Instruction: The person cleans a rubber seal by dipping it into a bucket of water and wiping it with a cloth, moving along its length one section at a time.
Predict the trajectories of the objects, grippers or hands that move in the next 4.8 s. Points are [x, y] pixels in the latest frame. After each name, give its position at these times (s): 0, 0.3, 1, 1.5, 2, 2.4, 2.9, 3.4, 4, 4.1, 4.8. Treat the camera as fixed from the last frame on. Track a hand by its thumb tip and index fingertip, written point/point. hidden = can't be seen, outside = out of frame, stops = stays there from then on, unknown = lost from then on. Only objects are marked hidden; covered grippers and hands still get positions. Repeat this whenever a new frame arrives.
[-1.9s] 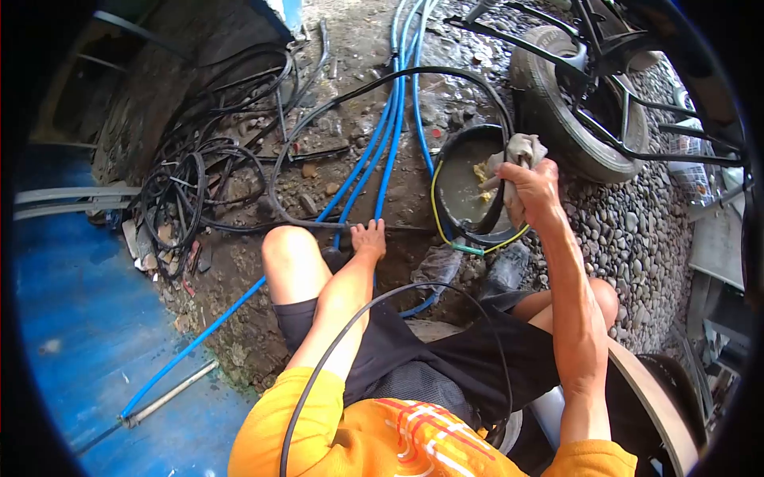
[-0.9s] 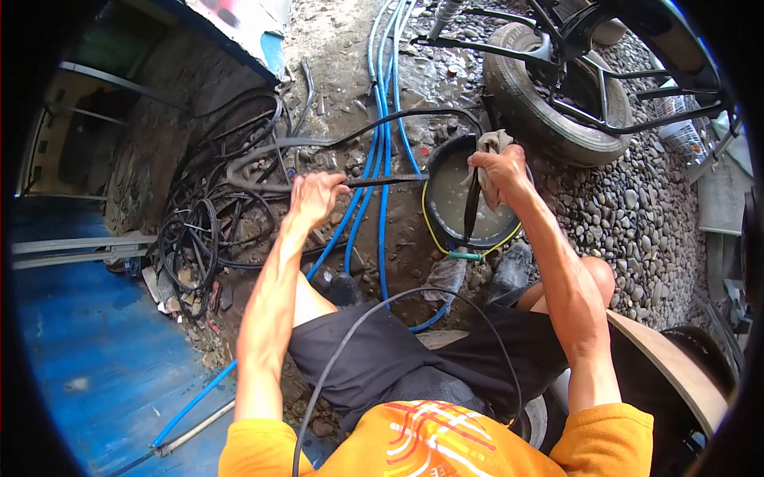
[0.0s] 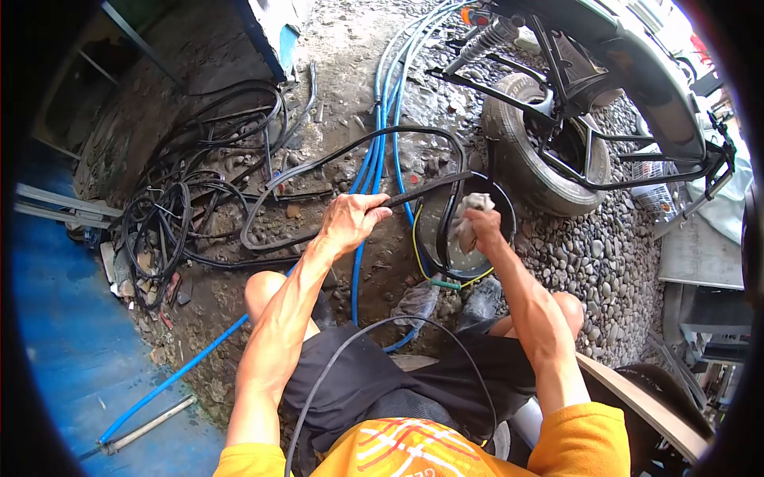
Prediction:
long black rubber seal: [328, 157] [326, 152] [326, 150] [325, 149] [381, 136] [397, 144] [394, 135] [396, 140] [422, 129] [425, 130] [437, 128]
crumpled grey-white cloth: [473, 215] [469, 218] [461, 223] [494, 197] [482, 191] [512, 179] [505, 179] [510, 176] [527, 174] [515, 177] [487, 183]
left hand: [389, 212]/[384, 199] [387, 214]/[382, 200] [392, 209]/[386, 196] [407, 206]/[411, 190] [426, 212]/[429, 201] [436, 215]/[435, 202] [419, 212]/[422, 199] [424, 212]/[427, 207] [422, 205]/[428, 201] [424, 197]/[431, 194] [433, 211]/[434, 220]
right hand: [462, 209]/[463, 204] [440, 238]/[441, 229] [445, 227]/[445, 230] [510, 187]/[513, 177] [463, 189]/[467, 178] [494, 170]/[505, 165] [488, 177]/[491, 166] [509, 169]/[506, 162] [522, 159]/[515, 157] [504, 167]/[500, 160] [454, 179]/[459, 179]

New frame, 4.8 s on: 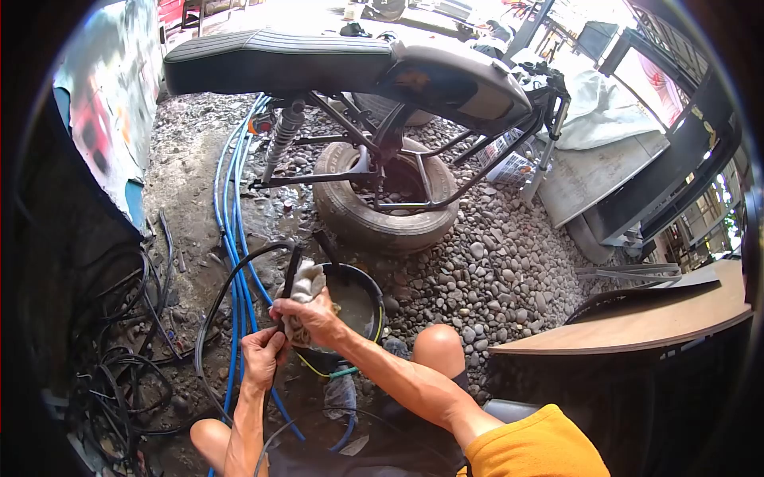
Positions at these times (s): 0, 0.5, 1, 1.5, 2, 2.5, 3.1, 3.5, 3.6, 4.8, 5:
long black rubber seal: [224, 289] [220, 293] [207, 302] [198, 324] [195, 328] [195, 330] [193, 332] [192, 337] [189, 340] [185, 344] [184, 345]
crumpled grey-white cloth: [306, 290] [306, 288] [318, 273] [294, 291] [332, 275] [264, 325] [290, 287] [332, 268] [319, 271] [270, 315] [270, 313]
left hand: [281, 332]/[287, 336] [277, 323]/[270, 310] [283, 327]/[289, 324] [266, 326]/[263, 315] [261, 327]/[255, 316] [269, 330]/[266, 323] [286, 337]/[280, 331] [291, 336]/[286, 325] [288, 337]/[283, 322] [274, 336]/[257, 310] [275, 335]/[254, 308]
right hand: [276, 303]/[283, 298] [277, 290]/[286, 296] [296, 271]/[298, 274] [269, 295]/[278, 293] [322, 254]/[331, 253] [275, 323]/[265, 308] [283, 288]/[294, 285] [344, 236]/[340, 237] [319, 253]/[327, 249] [271, 316]/[268, 302] [276, 311]/[266, 296]

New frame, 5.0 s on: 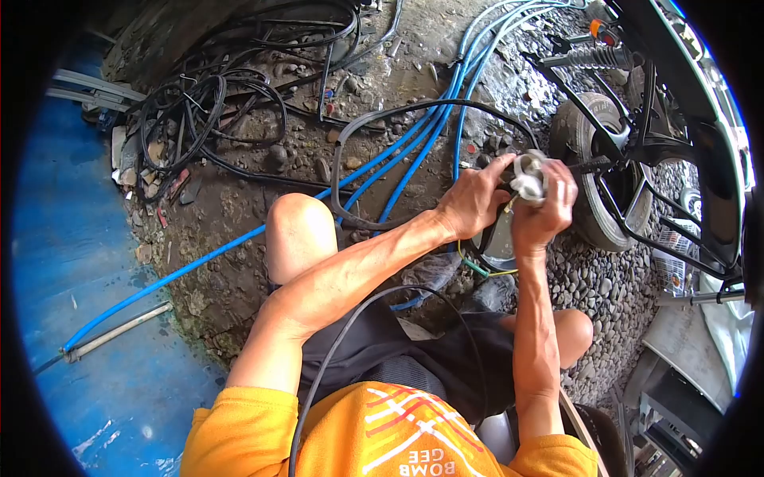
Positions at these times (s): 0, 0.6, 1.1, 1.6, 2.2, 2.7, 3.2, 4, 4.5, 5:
long black rubber seal: [392, 112] [413, 110] [413, 108] [413, 108] [424, 112] [426, 112] [408, 147] [406, 151] [402, 76] [348, 29]
crumpled grey-white cloth: [529, 178] [588, 197] [542, 187] [581, 193] [557, 196] [584, 199] [585, 211] [612, 228] [601, 228] [571, 216]
left hand: [505, 197]/[514, 157] [499, 194]/[513, 175] [498, 190]/[501, 176] [496, 197]/[507, 184] [508, 200]/[517, 179] [489, 209]/[505, 167] [382, 101]/[359, 90] [367, 137]/[384, 147] [392, 95]/[402, 105] [363, 62]/[376, 70]
right hand: [535, 182]/[545, 164] [604, 197]/[597, 175] [540, 181]/[550, 175] [582, 184]/[580, 182] [552, 187]/[564, 183] [592, 185]/[589, 183] [602, 199]/[597, 193] [628, 214]/[620, 208] [604, 210]/[603, 209] [570, 198]/[567, 194]

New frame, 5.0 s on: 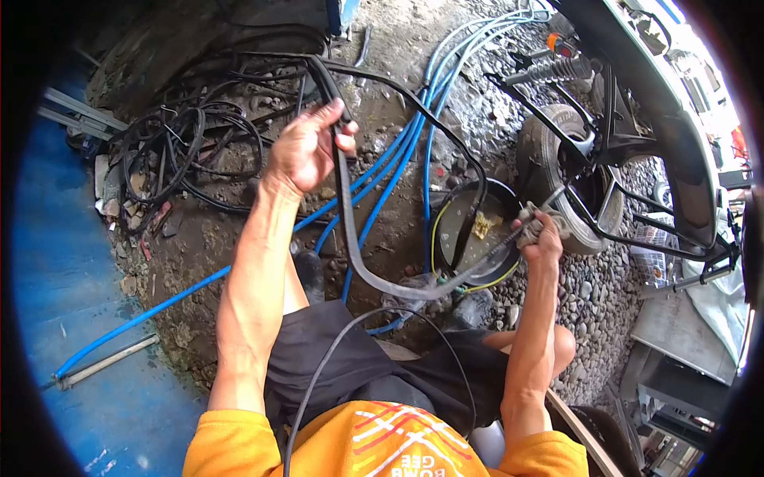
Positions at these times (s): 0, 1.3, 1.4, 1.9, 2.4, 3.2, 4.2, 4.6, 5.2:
long black rubber seal: [318, 67] [341, 42] [340, 40] [396, 67] [413, 99] [360, 103] [413, 151] [396, 117] [500, 146]
crumpled grey-white cloth: [538, 225] [527, 232] [540, 229] [615, 239] [642, 264] [636, 268] [599, 243] [602, 244] [619, 266]
left hand: [331, 100]/[343, 106] [323, 94]/[356, 89] [329, 91]/[359, 88] [415, 144]/[421, 134] [439, 170]/[439, 162] [403, 148]/[404, 122] [378, 135]/[368, 128] [405, 143]/[391, 140] [624, 227]/[582, 211]
right hand: [535, 209]/[533, 205] [519, 216]/[518, 217] [537, 212]/[536, 213] [610, 219]/[613, 221] [636, 238]/[640, 244] [634, 239]/[634, 241] [617, 229]/[612, 222] [617, 234]/[615, 227] [631, 262]/[630, 254]

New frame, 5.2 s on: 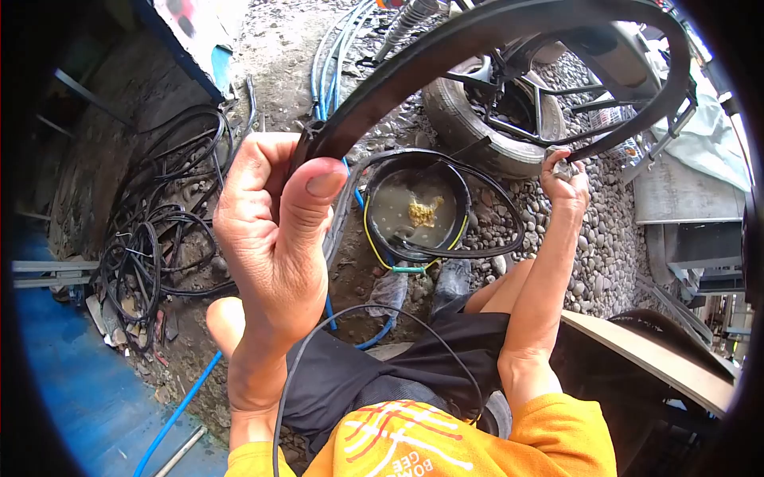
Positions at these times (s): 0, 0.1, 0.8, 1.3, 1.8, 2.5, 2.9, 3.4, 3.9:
long black rubber seal: [328, 137] [331, 141] [290, 172] [301, 172] [293, 170] [297, 174] [374, 188] [436, 190] [397, 171]
crumpled grey-white cloth: [561, 167] [562, 171] [517, 162] [511, 158] [520, 168] [522, 190] [516, 173] [486, 171] [464, 163]
left hand: [327, 161]/[320, 171] [334, 166]/[328, 177] [281, 187]/[294, 204] [288, 193]/[308, 197] [288, 187]/[301, 196] [298, 188]/[306, 195] [363, 211]/[354, 210] [425, 239]/[408, 218] [394, 199]/[400, 204]
right hand: [573, 157]/[567, 149] [572, 158]/[568, 150] [522, 143]/[516, 142] [518, 140]/[515, 142] [515, 182]/[522, 177] [516, 187]/[508, 188] [522, 164]/[495, 160] [475, 164]/[470, 155] [462, 167]/[449, 147]

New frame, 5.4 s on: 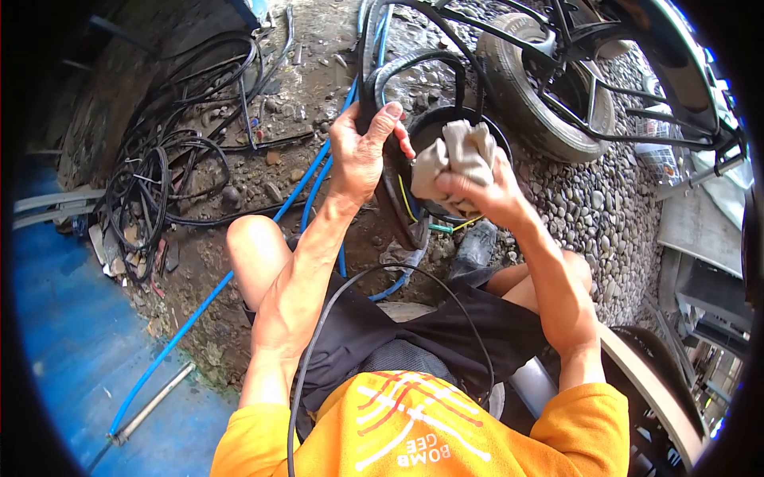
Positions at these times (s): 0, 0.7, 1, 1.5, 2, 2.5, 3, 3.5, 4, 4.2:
long black rubber seal: [372, 101] [382, 92] [399, 97] [389, 97] [385, 93] [380, 87] [403, 94] [384, 92] [395, 107] [392, 106]
crumpled grey-white cloth: [455, 161] [407, 249] [409, 198] [400, 240] [398, 248] [393, 242] [400, 224] [393, 247] [430, 217] [480, 156]
left hand: [396, 104]/[396, 115] [400, 102]/[400, 115] [414, 111]/[413, 127] [398, 112]/[406, 125] [396, 110]/[401, 127] [392, 104]/[397, 120] [412, 115]/[421, 129] [406, 115]/[409, 112] [415, 138]/[420, 133] [415, 132]/[411, 119]
right hand: [439, 182]/[440, 155] [422, 254]/[414, 236] [413, 205]/[417, 185] [415, 243]/[418, 232] [408, 251]/[413, 237] [410, 248]/[406, 231] [404, 236]/[409, 215] [407, 247]/[409, 238] [425, 230]/[432, 220] [466, 166]/[469, 157]

